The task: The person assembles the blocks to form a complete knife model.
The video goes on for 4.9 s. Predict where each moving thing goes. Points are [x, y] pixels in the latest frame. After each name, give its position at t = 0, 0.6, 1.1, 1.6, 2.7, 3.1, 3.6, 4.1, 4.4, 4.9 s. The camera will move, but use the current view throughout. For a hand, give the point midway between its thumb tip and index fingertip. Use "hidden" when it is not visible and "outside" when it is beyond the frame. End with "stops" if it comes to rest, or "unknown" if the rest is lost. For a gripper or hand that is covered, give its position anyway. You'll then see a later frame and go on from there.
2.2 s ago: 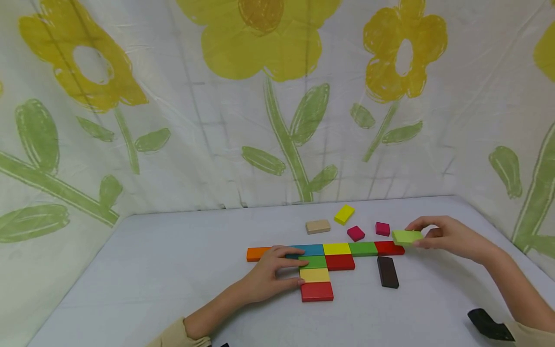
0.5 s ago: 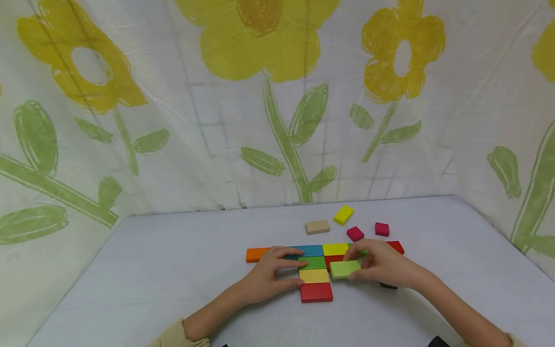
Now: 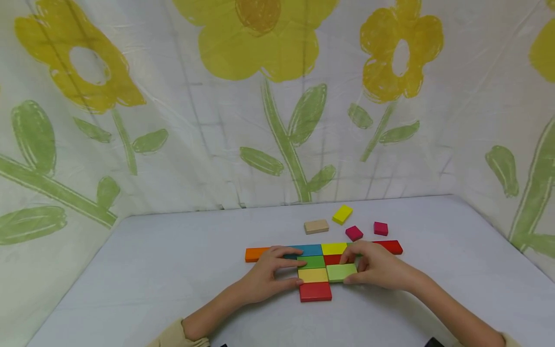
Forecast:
dark brown rectangular block: [386, 271] [386, 271] [386, 271] [386, 271] [386, 271] [387, 273] [387, 280] [385, 281] [384, 281] [378, 280]
right hand: [339, 274] [339, 276] [338, 276] [341, 274] [378, 263] [384, 267] [385, 276] [385, 277] [383, 279] [377, 280]

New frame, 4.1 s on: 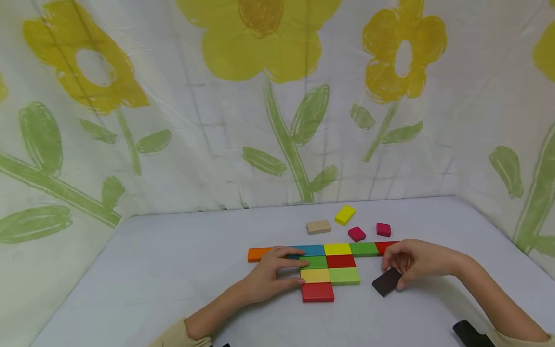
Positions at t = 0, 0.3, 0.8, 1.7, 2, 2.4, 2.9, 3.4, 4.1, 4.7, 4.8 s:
dark brown rectangular block: [388, 281] [387, 282] [381, 281] [352, 287] [349, 288] stops
right hand: [388, 278] [385, 280] [379, 281] [352, 286] [348, 287] [347, 289] [345, 291] [348, 289] [331, 288] stops

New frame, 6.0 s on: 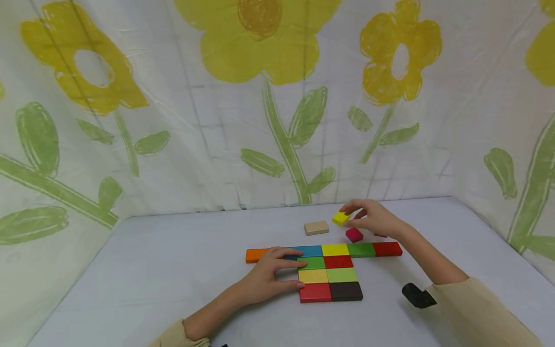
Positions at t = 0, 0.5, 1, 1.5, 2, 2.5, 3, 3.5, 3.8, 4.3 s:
yellow rectangular block: [343, 216] [343, 216] [343, 216] [342, 219] [343, 217] [345, 216] [352, 219] [360, 231] [363, 240] [363, 248]
right hand: [338, 220] [337, 214] [336, 217] [336, 221] [338, 218] [340, 218] [346, 221] [356, 234] [358, 243] [360, 252]

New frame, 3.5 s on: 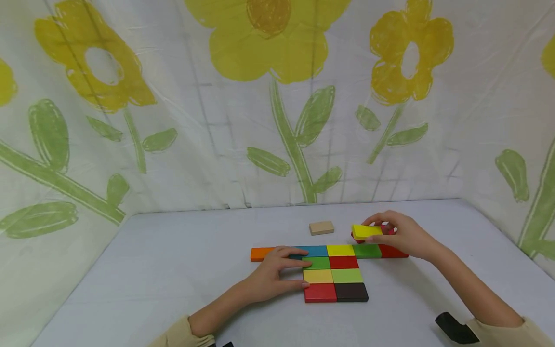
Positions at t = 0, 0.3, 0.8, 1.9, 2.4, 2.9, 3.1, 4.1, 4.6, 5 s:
yellow rectangular block: [367, 231] [370, 241] [370, 249] [372, 259] stops
right hand: [362, 235] [364, 244] [366, 253] [367, 261] [366, 263] [365, 265] [366, 266] [367, 264] [368, 261] [363, 252]

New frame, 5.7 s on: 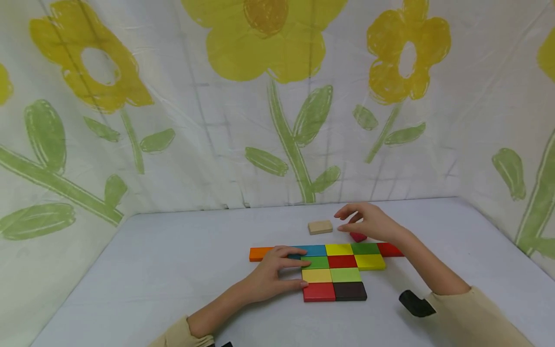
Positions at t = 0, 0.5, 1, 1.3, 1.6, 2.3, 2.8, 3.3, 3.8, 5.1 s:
natural wood rectangular block: [320, 227] [320, 227] [320, 227] [319, 227] [320, 225] [334, 227] [349, 236] [365, 251] [374, 265] [375, 274]
right hand: [333, 225] [320, 219] [317, 227] [316, 228] [317, 226] [331, 228] [346, 238] [362, 253] [371, 266] [372, 275]

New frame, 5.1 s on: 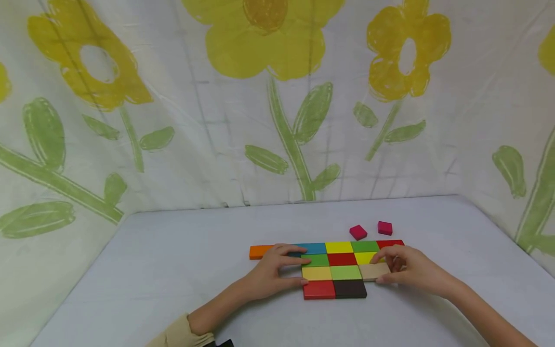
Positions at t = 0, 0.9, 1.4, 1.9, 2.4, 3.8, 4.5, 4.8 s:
small magenta square block: [385, 227] [385, 227] [385, 227] [385, 227] [385, 227] [386, 227] [391, 230] [394, 240]
right hand: [372, 273] [373, 271] [375, 268] [380, 254] [384, 233] [387, 229] [392, 233] [394, 241]

